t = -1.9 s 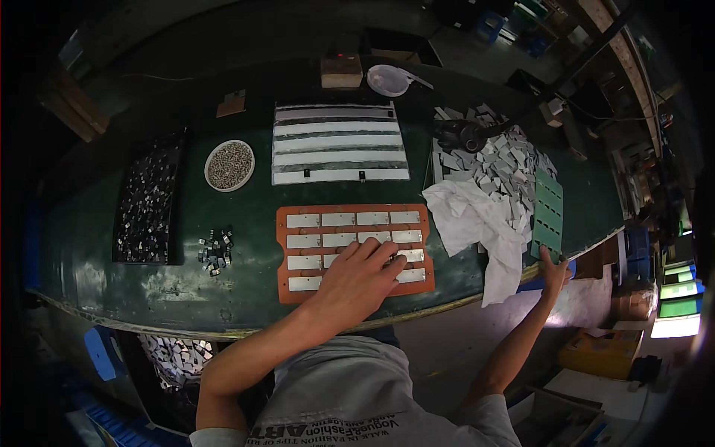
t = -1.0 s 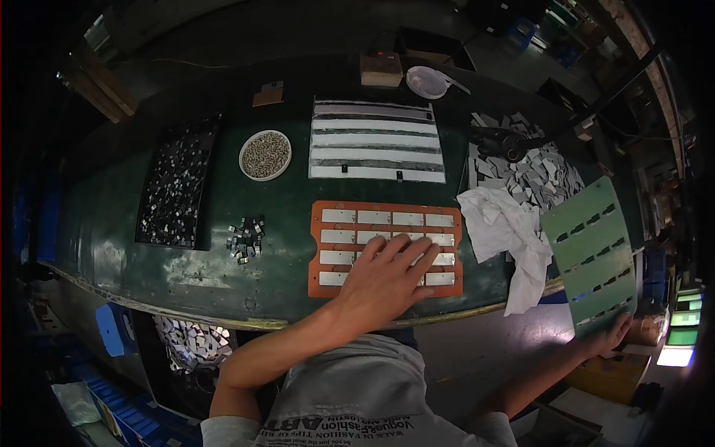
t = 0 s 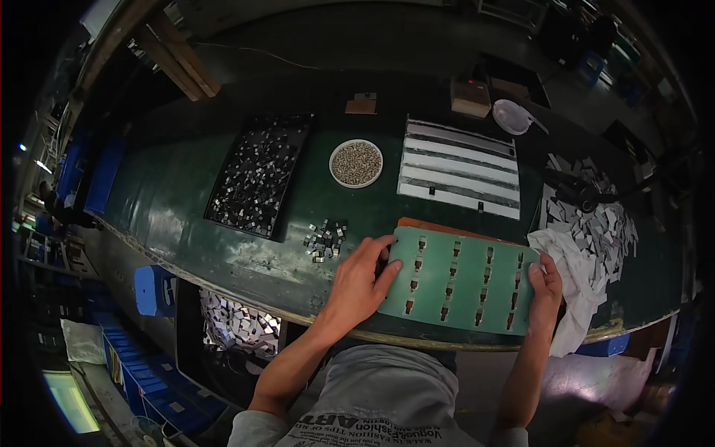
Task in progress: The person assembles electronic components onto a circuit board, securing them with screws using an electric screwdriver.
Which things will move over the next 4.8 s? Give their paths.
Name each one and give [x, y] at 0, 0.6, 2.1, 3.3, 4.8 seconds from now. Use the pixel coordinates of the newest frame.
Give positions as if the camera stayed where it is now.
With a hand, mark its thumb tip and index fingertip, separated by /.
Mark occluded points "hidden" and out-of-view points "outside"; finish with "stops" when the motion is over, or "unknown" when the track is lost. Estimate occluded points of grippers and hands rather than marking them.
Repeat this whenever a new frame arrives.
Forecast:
green slotted plate: [460, 280] [456, 276] [447, 273] stops
small black component: [431, 191] [431, 191] hidden [412, 235] [412, 234]
small black component: [480, 205] [480, 205] [480, 206] [448, 236] [445, 240]
left hand: [397, 265]/[392, 241] [397, 261]/[389, 233] [426, 200]/[428, 194] [406, 234]/[403, 229] [405, 241]/[405, 233]
right hand: [532, 265]/[531, 251] [524, 288]/[529, 267] [481, 215]/[484, 208] [455, 239]/[457, 235] [462, 240]/[460, 233]

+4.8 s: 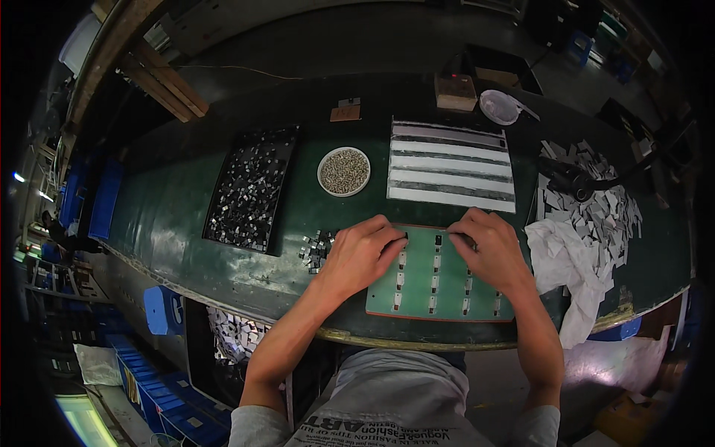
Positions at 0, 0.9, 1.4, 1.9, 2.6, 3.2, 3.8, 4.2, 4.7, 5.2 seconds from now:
small black component: hidden hidden hidden [501, 148] [502, 147] [499, 237] [499, 246] stops
left hand: [400, 245]/[399, 237] [426, 165]/[427, 159] [454, 132]/[452, 128] [454, 132]/[452, 129] [459, 131]/[456, 130] [466, 234]/[464, 231] [462, 259]/[457, 257] [468, 253]/[461, 250] [452, 145]/[452, 141] [451, 129]/[449, 130]
right hand: [457, 239]/[455, 232] [507, 153]/[506, 146] [505, 151]/[505, 148] [503, 151]/[504, 148] [504, 150]/[503, 147] [506, 238]/[508, 233] [505, 259]/[507, 253] [508, 255]/[507, 250] [477, 147]/[477, 144] [465, 131]/[467, 128]

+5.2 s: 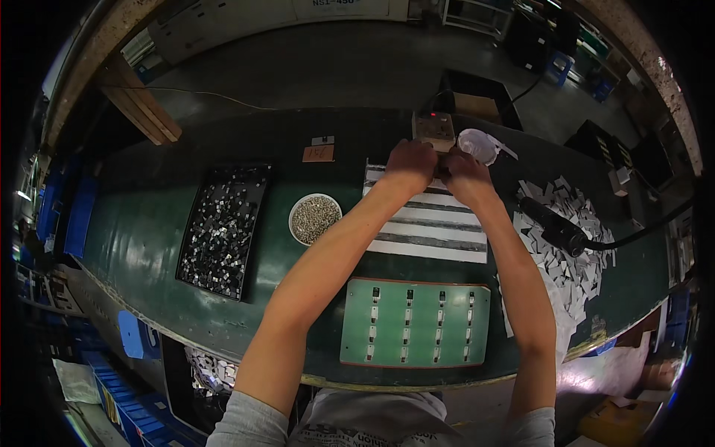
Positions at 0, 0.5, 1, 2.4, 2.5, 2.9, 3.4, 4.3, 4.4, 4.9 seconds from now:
small black component: hidden hidden [423, 300] [407, 314] stops
left hand: [426, 170]/[423, 171] [425, 168]/[423, 170] [379, 284]/[378, 279] [409, 190]/[408, 183] [421, 176]/[421, 172] [422, 171]/[421, 171] [426, 174]/[421, 175] [439, 309]/[436, 303] [436, 308]/[433, 304] [428, 323]/[429, 321]
right hand: [440, 172]/[442, 169] [450, 173]/[449, 169] [433, 295]/[433, 291] [454, 190]/[454, 185] [450, 178]/[451, 174] [448, 174]/[448, 170] [447, 175]/[448, 171] [479, 306]/[483, 303] [478, 308]/[482, 304] [473, 322]/[473, 318]

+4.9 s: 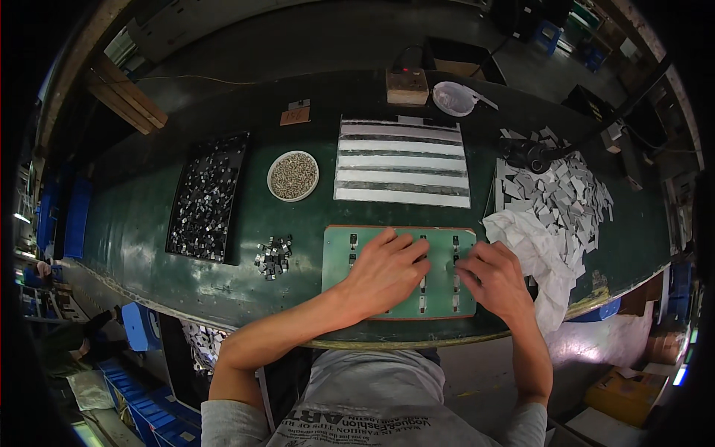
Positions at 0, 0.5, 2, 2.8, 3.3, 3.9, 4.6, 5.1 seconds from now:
small black component: hidden hidden [428, 148] [392, 277] [392, 279] stops
left hand: [413, 273]/[414, 271] [414, 213]/[412, 209] [390, 141]/[389, 140] [352, 279]/[347, 273] [356, 290]/[352, 284] [390, 128]/[390, 124] [393, 125]/[389, 124] [398, 132]/[394, 130]
right hand: [462, 272]/[461, 266] [454, 209]/[453, 201] [436, 145]/[437, 141] [404, 274]/[407, 274] [401, 291]/[400, 286] [437, 133]/[438, 129] [433, 130]/[434, 127] [442, 137]/[443, 134]

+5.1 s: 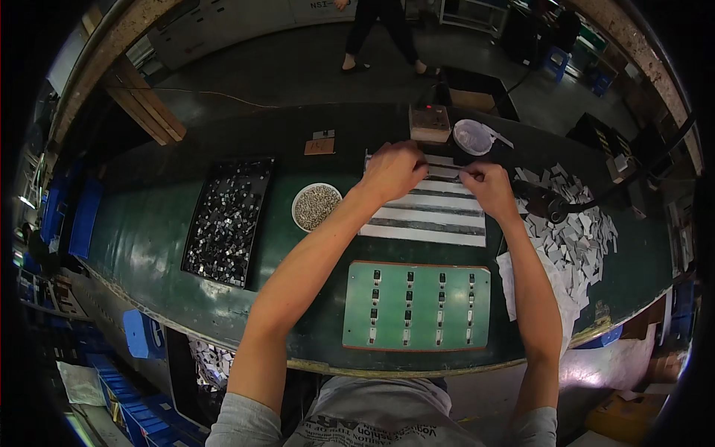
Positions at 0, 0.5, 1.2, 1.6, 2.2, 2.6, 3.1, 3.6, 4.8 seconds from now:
small black component: [460, 175] [472, 305] [472, 314] stops
small black component: hidden hidden hidden hidden hidden hidden hidden [449, 219] [409, 331]
left hand: [422, 168]/[418, 166] [440, 311]/[439, 305] [433, 325]/[432, 320] [436, 319]/[431, 315] [411, 161]/[411, 157] [411, 158]/[410, 156] [414, 159]/[411, 157] [399, 213]/[397, 212] [373, 343]/[372, 336]
right hand: [464, 175]/[464, 171] [476, 307]/[479, 300] [473, 325]/[476, 319] [476, 319]/[476, 315] [462, 168]/[462, 165] [460, 165]/[461, 161] [460, 168]/[461, 163] [457, 216]/[459, 212] [420, 342]/[423, 342]

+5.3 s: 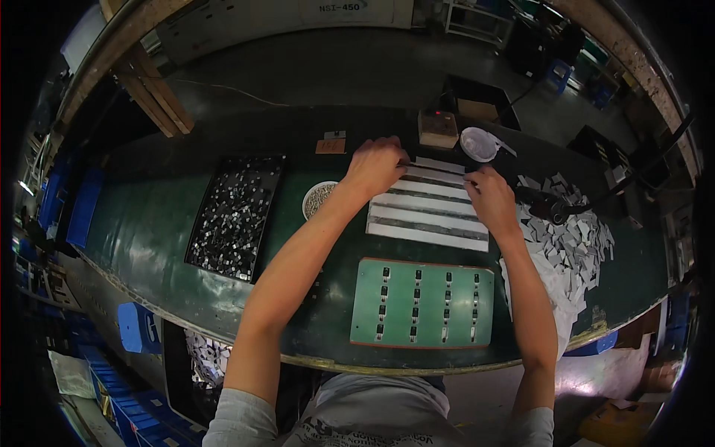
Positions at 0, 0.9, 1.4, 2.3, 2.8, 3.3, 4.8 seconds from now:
white cloth: [559, 292] [559, 292] [559, 292] [559, 292] [559, 292] [537, 290] [527, 288]
small black component: hidden hidden [471, 213] [475, 331] stops
left hand: [402, 169]/[404, 162] [414, 164]/[410, 161] [435, 199]/[432, 197] [431, 339]/[434, 335] [431, 343]/[429, 339] [337, 243]/[321, 190] [341, 211]/[347, 194]
right hand: [469, 184]/[468, 180] [466, 176]/[467, 174] [477, 212]/[478, 210] [478, 331]/[482, 328] [481, 334]/[480, 320] [555, 285]/[554, 272] [555, 224]/[568, 174]

